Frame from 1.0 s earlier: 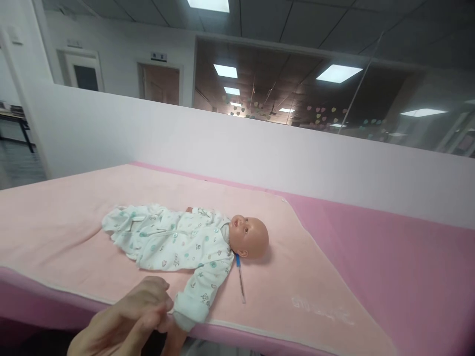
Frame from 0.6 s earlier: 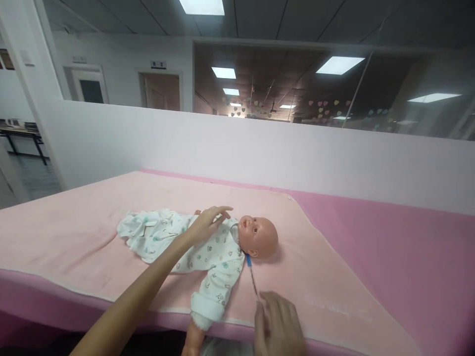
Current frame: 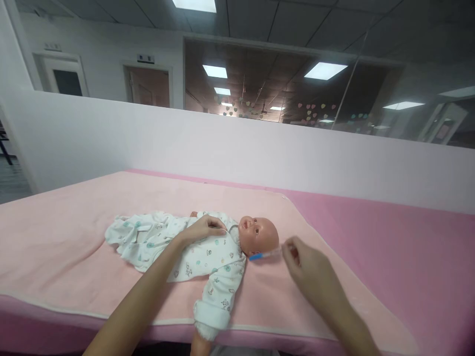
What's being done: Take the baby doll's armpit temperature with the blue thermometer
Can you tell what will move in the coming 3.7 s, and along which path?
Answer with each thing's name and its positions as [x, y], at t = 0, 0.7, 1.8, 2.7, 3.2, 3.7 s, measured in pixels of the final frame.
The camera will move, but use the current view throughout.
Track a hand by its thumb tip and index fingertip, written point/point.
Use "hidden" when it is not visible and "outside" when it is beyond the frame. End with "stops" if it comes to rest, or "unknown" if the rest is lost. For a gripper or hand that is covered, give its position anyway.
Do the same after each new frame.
blue-tipped thermometer: [266, 254] [260, 219] [258, 278] [252, 269] [249, 264] [249, 264]
left hand: [226, 233]/[227, 233] [224, 221]/[226, 225] [226, 234]/[228, 233] [225, 227]/[227, 228] [224, 227]/[229, 219] [223, 226]/[225, 217]
right hand: [286, 244]/[290, 259] [275, 194]/[297, 207] [268, 279]/[274, 298] [237, 248]/[241, 260] [225, 237]/[215, 230] [225, 232]/[219, 227]

